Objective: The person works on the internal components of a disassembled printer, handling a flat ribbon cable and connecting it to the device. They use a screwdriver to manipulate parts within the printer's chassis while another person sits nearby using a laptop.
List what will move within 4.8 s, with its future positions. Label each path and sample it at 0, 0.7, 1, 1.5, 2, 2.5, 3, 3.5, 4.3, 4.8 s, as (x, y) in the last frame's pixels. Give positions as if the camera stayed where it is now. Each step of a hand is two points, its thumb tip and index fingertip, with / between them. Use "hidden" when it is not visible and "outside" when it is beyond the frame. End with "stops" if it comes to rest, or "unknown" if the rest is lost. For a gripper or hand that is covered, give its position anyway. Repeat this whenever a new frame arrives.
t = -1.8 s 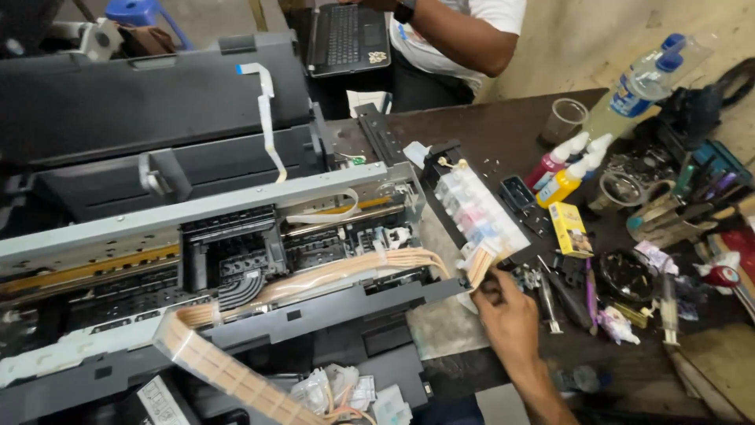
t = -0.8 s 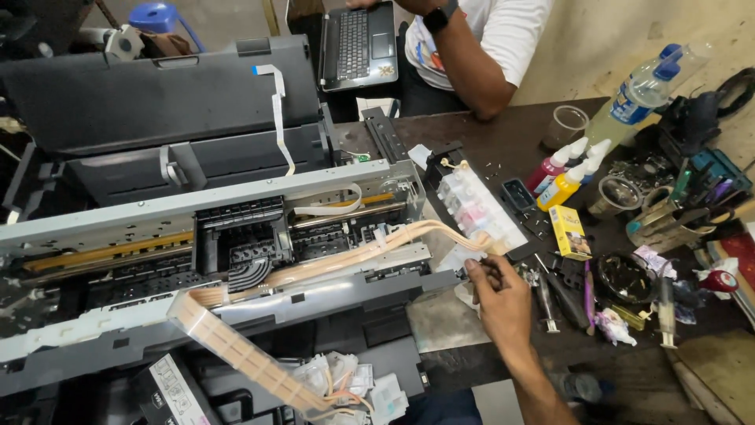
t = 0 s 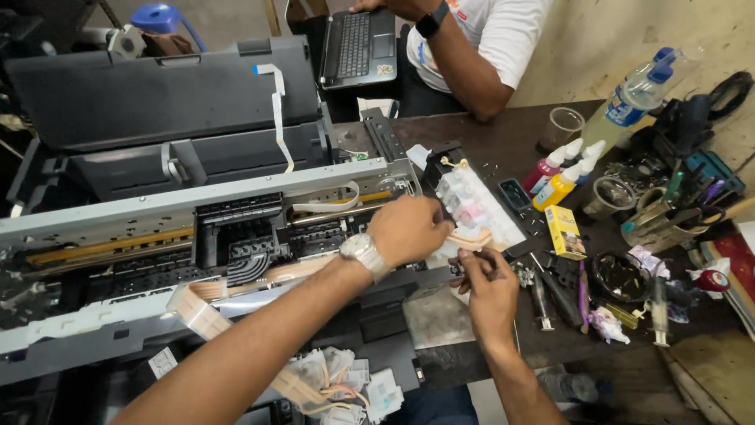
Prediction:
flat ribbon of peach ink tubes: (309, 268) (294, 265) (294, 262) (296, 266) (312, 260) (308, 263) (310, 263) (308, 266) (296, 265) (456, 234)
left hand: (451, 225)/(436, 225) (441, 219)/(435, 215) (446, 230)/(446, 221) (457, 242)/(441, 242) (450, 234)/(431, 236) (450, 251)/(442, 235) (451, 255)/(455, 215) (473, 248)/(458, 213) (440, 259)/(448, 222) (440, 251)/(455, 216)
right hand: (464, 252)/(467, 253) (446, 253)/(456, 251) (445, 262)/(454, 255) (459, 251)/(459, 239) (452, 260)/(456, 251) (451, 261)/(460, 250) (462, 274)/(468, 248) (496, 253)/(501, 216) (492, 249)/(480, 228) (483, 246)/(483, 228)

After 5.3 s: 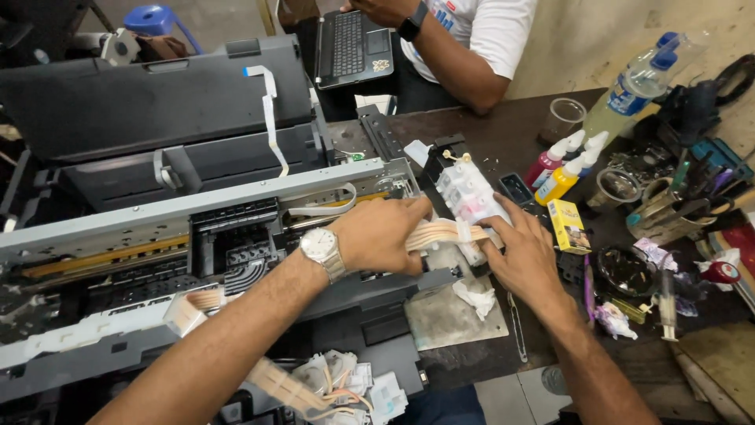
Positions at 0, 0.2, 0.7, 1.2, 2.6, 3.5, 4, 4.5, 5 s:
flat ribbon of peach ink tubes: (432, 234) (425, 237) (412, 236) (412, 244) (411, 242) (410, 244) (402, 243) (412, 234) (408, 233)
pale metal tube guide bracket: hidden hidden (414, 253) (415, 260) (420, 256) (419, 257) (418, 256) (407, 259) (403, 267)
left hand: (416, 261)/(422, 221) (410, 265)/(416, 225) (404, 262)/(407, 221) (402, 268)/(409, 228) (399, 266)/(408, 226) (399, 267)/(404, 221) (413, 269)/(404, 231) (409, 240)/(395, 227) (412, 242)/(399, 229)
right hand: (481, 239)/(479, 229) (468, 247)/(473, 230) (574, 204)/(575, 192) (543, 211)/(541, 202) (543, 211)/(538, 200) (538, 239)/(534, 232) (542, 237)/(544, 229) (493, 272)/(484, 257) (427, 266)/(424, 254)

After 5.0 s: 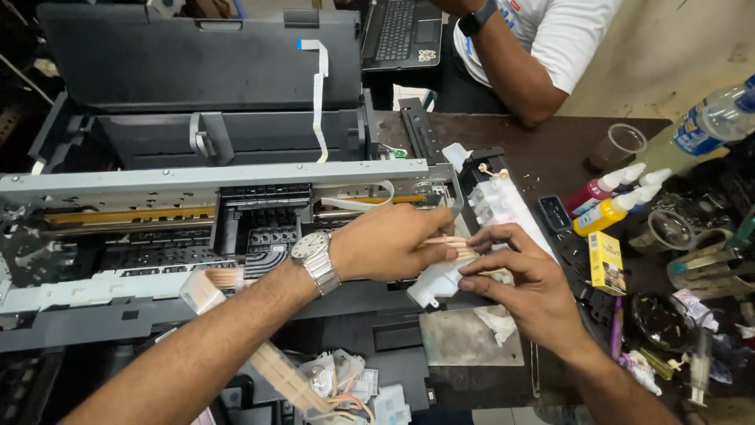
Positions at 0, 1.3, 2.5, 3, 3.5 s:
flat ribbon of peach ink tubes: (448, 247) (445, 272) (448, 268) (444, 250) (443, 251)
pale metal tube guide bracket: (436, 282) (431, 310) (437, 305) (433, 284) (428, 276)
left hand: (451, 257)/(438, 241) (438, 296)/(450, 261) (438, 290)/(448, 258) (436, 269)/(448, 256) (426, 270)/(445, 254)
right hand: (463, 286)/(462, 273) (456, 300)/(461, 293) (464, 289)/(478, 273) (612, 324)/(613, 315) (584, 352)/(607, 327)

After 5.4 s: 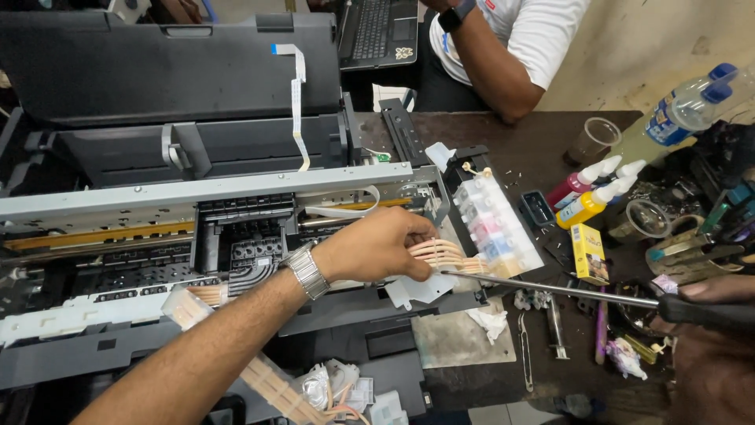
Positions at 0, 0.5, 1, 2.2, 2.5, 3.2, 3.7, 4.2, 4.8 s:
flat ribbon of peach ink tubes: (434, 253) (435, 250) (437, 249) (437, 248) (438, 248) (438, 250) (440, 249) (436, 234) (432, 237)
long black-handled screwdriver: (613, 299) (612, 296) (613, 300) (610, 298) (613, 301) (613, 301) (615, 307) (600, 278) (563, 228)
pale metal tube guide bracket: (419, 288) (420, 285) (421, 286) (420, 285) (421, 283) (420, 286) (422, 285) (418, 268) (409, 267)
left hand: (428, 275)/(426, 261) (430, 273)/(430, 259) (434, 274)/(432, 261) (438, 275)/(435, 263) (434, 273)/(430, 257) (436, 276)/(434, 262) (434, 275)/(426, 261) (431, 255)/(431, 244) (419, 254)/(426, 243)
right hand: (679, 305)/(697, 290) (679, 325)/(688, 295) (706, 342)/(691, 303) (688, 321)/(687, 295) (693, 343)/(686, 302) (726, 324)/(690, 295) (692, 301)/(675, 311) (694, 295)/(621, 273) (620, 247)/(642, 189)

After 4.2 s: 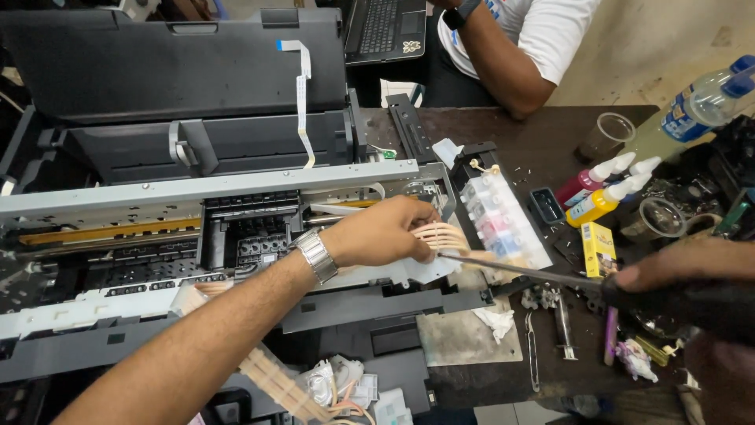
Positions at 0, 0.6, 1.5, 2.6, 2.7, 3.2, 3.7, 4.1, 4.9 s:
flat ribbon of peach ink tubes: (438, 236) (435, 239) (441, 245) (435, 258) stops
long black-handled screwdriver: (602, 287) hidden hidden (509, 117) (514, 138) (600, 249) (575, 282) (561, 299) (547, 307)
pale metal tube guide bracket: (420, 270) (412, 269) (435, 266) (435, 275) (436, 273) (439, 274) (441, 276) (434, 278) (433, 276)
left hand: (433, 257)/(433, 246) (421, 255)/(429, 244) (425, 282)/(442, 233) (428, 287)/(435, 248) (428, 286)/(434, 248) (427, 286)/(428, 251) (424, 286)/(421, 260) (409, 259)/(422, 263) (408, 262)/(402, 269)
right hand: (701, 305)/(627, 280) (624, 255)/(649, 195) (612, 261)/(640, 205) (633, 280)/(633, 203) (652, 285)/(647, 212) (711, 285)/(646, 256) unknown

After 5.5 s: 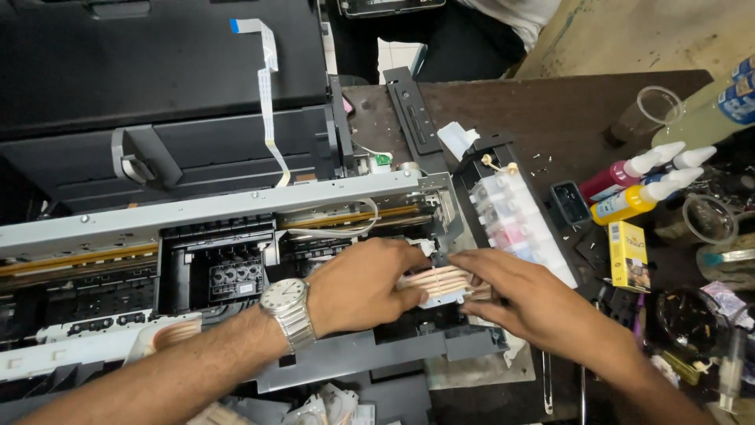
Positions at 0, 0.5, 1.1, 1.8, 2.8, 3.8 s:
flat ribbon of peach ink tubes: (432, 281) (435, 285) (434, 282) (388, 288) (398, 282) (457, 282)
pale metal tube guide bracket: (441, 300) (435, 302) (439, 298) (424, 302) (428, 299) (451, 301)
left hand: (420, 295)/(420, 272) (384, 305)/(409, 275) (398, 309)/(405, 276) (366, 308)/(355, 304) (384, 303)/(387, 280) (430, 293)/(432, 274)

